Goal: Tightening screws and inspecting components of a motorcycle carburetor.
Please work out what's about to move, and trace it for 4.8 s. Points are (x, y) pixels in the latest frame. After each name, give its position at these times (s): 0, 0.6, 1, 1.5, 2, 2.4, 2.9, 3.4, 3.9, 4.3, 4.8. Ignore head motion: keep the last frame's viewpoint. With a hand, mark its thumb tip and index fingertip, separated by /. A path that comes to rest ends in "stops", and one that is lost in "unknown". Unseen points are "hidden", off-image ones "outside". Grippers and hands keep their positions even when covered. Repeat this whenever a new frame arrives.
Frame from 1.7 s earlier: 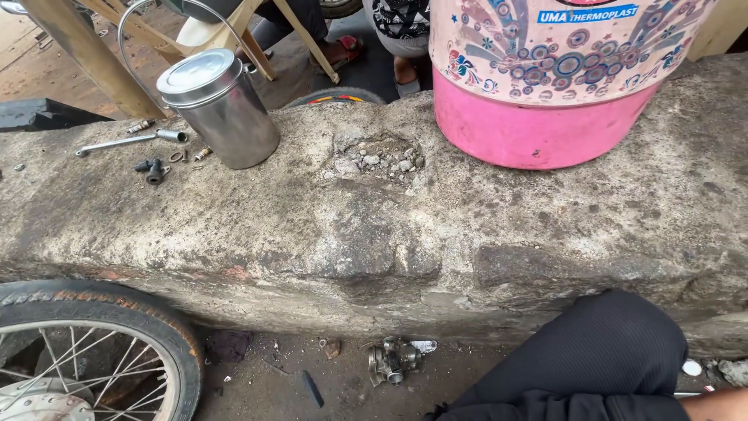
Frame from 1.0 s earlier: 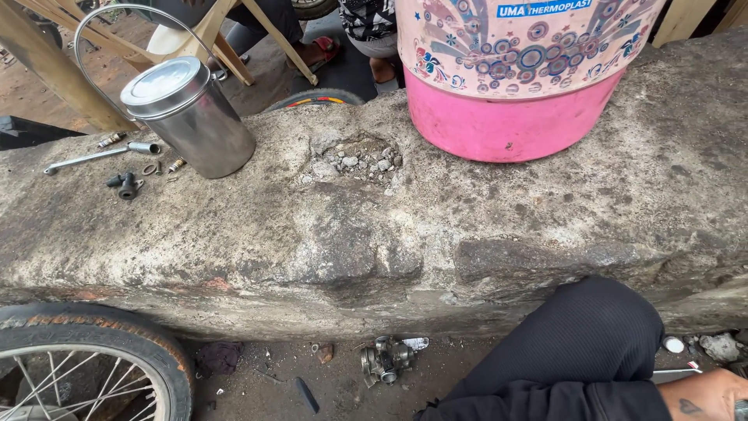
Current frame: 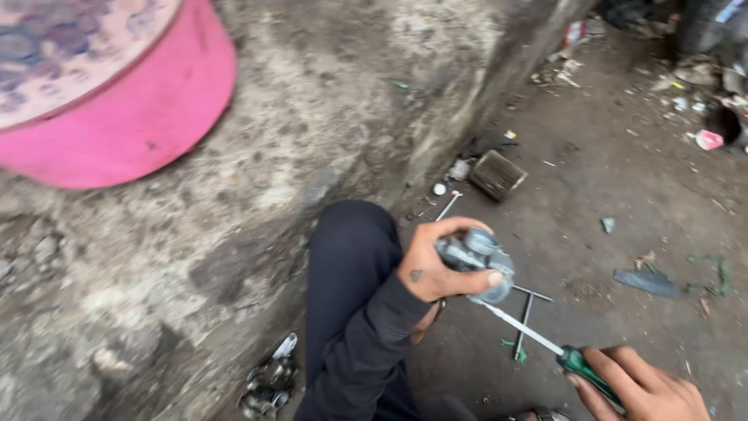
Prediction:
grey metal carburetor: (479, 261) (498, 274) (494, 277) (497, 281) (493, 276) (493, 276) (499, 284) (503, 289) (500, 294) (501, 294) (492, 290)
green-handled screwdriver: (561, 353) (561, 376) (550, 385) (549, 388) (552, 385) (557, 376) (561, 374) (561, 382) (551, 393) (552, 392) (597, 378)
left hand: (496, 280)/(495, 240) (512, 292)/(512, 257) (510, 298)/(513, 262) (509, 301)/(513, 261) (504, 293)/(508, 251) (507, 292)/(507, 250) (513, 305)/(513, 255) (517, 311)/(519, 262) (510, 315)/(514, 266) (512, 316)/(516, 266) (468, 245)/(492, 256)
right hand: (581, 381)/(595, 353) (580, 401)/(579, 376) (574, 402)/(554, 398) (577, 400)/(554, 415) outside/(571, 402) (581, 420)/(578, 382) (587, 418)/(585, 369) (580, 418)/(583, 376) outside/(560, 385) outside/(564, 390) (604, 420)/(621, 396)

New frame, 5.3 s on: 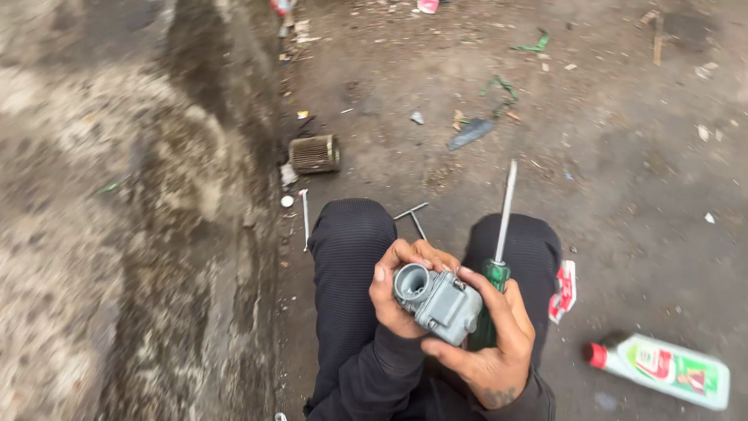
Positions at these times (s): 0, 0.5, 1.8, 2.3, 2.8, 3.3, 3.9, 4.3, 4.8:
grey metal carburetor: (441, 303) (447, 295) (435, 257) (444, 245) (439, 248) stops
green-handled screwdriver: (498, 263) (483, 263) (565, 275) (557, 260) (555, 261) (553, 288) (541, 288) (540, 290) (528, 298)
left hand: (380, 265)/(418, 272) (471, 328)/(445, 255) (429, 282)/(451, 235) (451, 270)/(458, 228) (461, 274)/(455, 226) (448, 283)/(443, 242) stops
right hand: (421, 345)/(468, 271) (443, 318)/(463, 273) (607, 286)/(652, 273) (594, 271)/(639, 261) (594, 271)/(640, 262) (593, 303)/(647, 301) (579, 303)/(630, 303) (577, 304)/(627, 305) (541, 312)/(608, 317)

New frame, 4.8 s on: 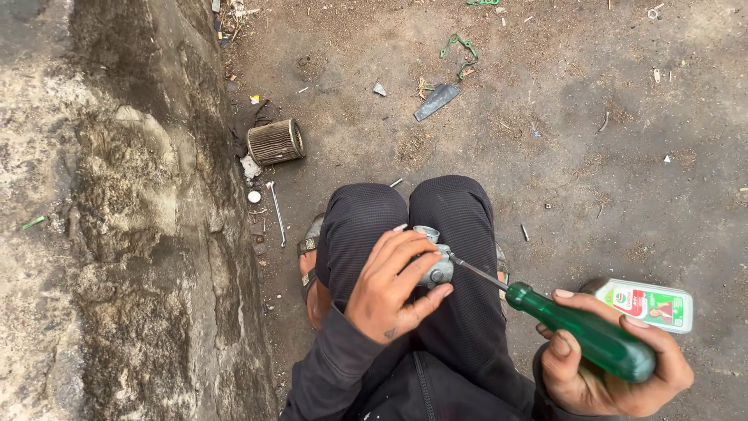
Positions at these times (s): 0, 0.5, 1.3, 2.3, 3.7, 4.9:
grey metal carburetor: (435, 262) (431, 259) (449, 274) (429, 256) (412, 250) (412, 250)
green-handled screwdriver: (540, 309) (540, 311) (536, 322) (526, 338) (514, 330) (500, 322)
left hand: (447, 291)/(438, 255) (448, 269)/(453, 253) (446, 267)/(458, 254) (471, 290)/(477, 275) (476, 295)/(473, 279) (464, 293)/(468, 276)
right hand: (558, 325)/(632, 325) (566, 332)/(631, 335) (546, 345)/(619, 352) (481, 327)/(501, 298) (487, 326)/(541, 315) (534, 374)/(535, 350)

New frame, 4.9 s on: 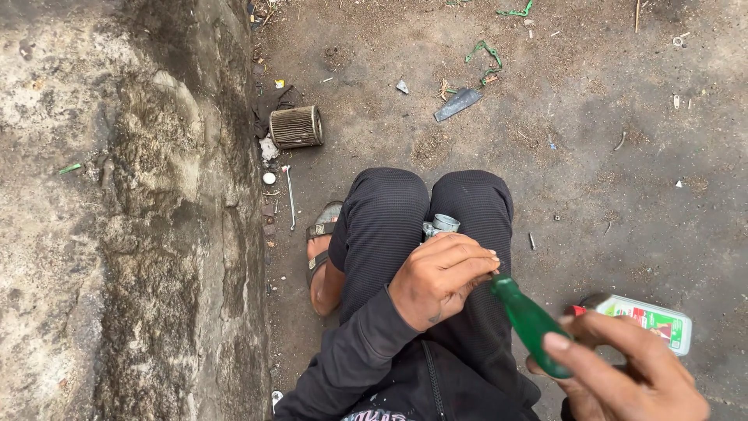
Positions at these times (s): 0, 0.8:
green-handled screwdriver: (521, 310) (542, 314)
left hand: (487, 280)/(493, 262) (522, 298)/(522, 275)
right hand: (550, 363)/(555, 339) (586, 403)/(587, 351)

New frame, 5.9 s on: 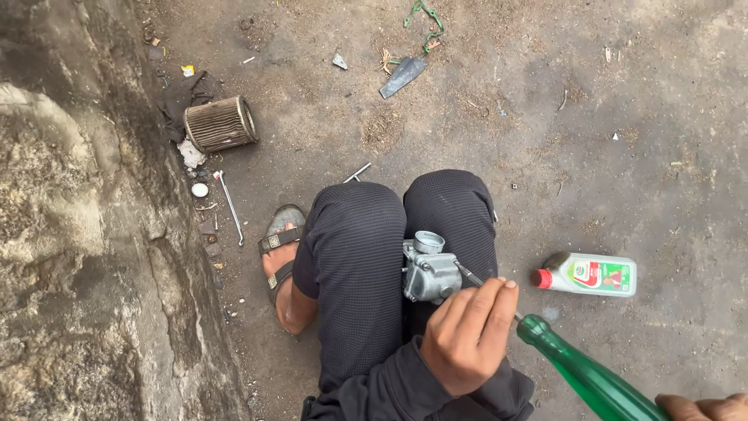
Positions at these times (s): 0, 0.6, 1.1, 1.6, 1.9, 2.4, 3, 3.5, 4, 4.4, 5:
grey metal carburetor: (430, 269) (430, 269) (430, 269) (430, 269) (430, 269) (430, 269) (433, 281) (431, 281) (427, 281) (436, 281) (391, 269)
green-handled screwdriver: (542, 337) (537, 343) (534, 341) (541, 343) (534, 340) (545, 330) (541, 344) (493, 329) (532, 339) (521, 331) (501, 338)
left hand: (504, 304)/(509, 279) (524, 308)/(512, 292) (514, 306)/(509, 287) (513, 310)/(514, 291) (508, 306)/(505, 287) (509, 313)/(511, 292) (454, 315)/(423, 250) (454, 309)/(423, 250) (458, 307)/(425, 256) (489, 304)/(434, 253) (429, 275)/(383, 246)
right hand: (691, 403)/(696, 394) (638, 393)/(645, 385) unknown

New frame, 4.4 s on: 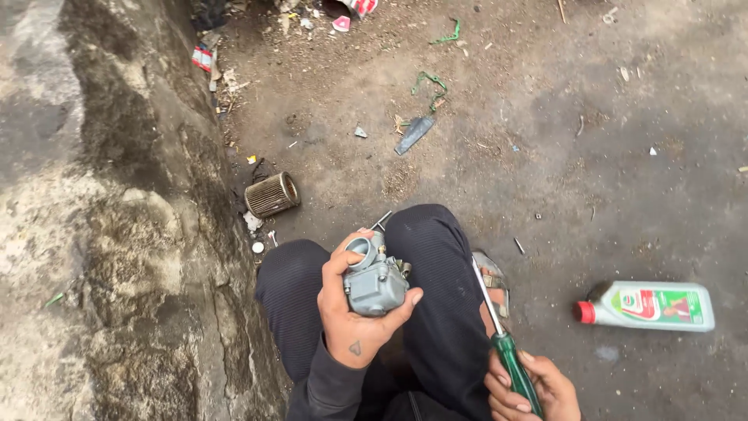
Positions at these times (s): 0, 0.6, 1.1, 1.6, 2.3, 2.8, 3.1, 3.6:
grey metal carburetor: (375, 278) (356, 277) (328, 282) (337, 270) (215, 290) (137, 321) (103, 344) (72, 362)
green-handled screwdriver: (501, 338) (505, 355) (489, 335) (384, 240) (298, 250) (294, 302) (296, 299) (278, 317)
left hand: (421, 296)/(366, 254) (390, 281)/(343, 257) (333, 313)/(298, 270) (290, 272)/(291, 224) (163, 275)/(203, 261) (78, 337)/(106, 308) (51, 364)/(72, 336) (31, 385)/(48, 342)
right hand: (527, 354)/(510, 379) (527, 365)/(526, 387) (488, 358)/(494, 334) (350, 302)/(377, 238) (314, 283)/(300, 261) (313, 320)/(306, 301) (316, 309)/(307, 299) (290, 338)/(291, 313)

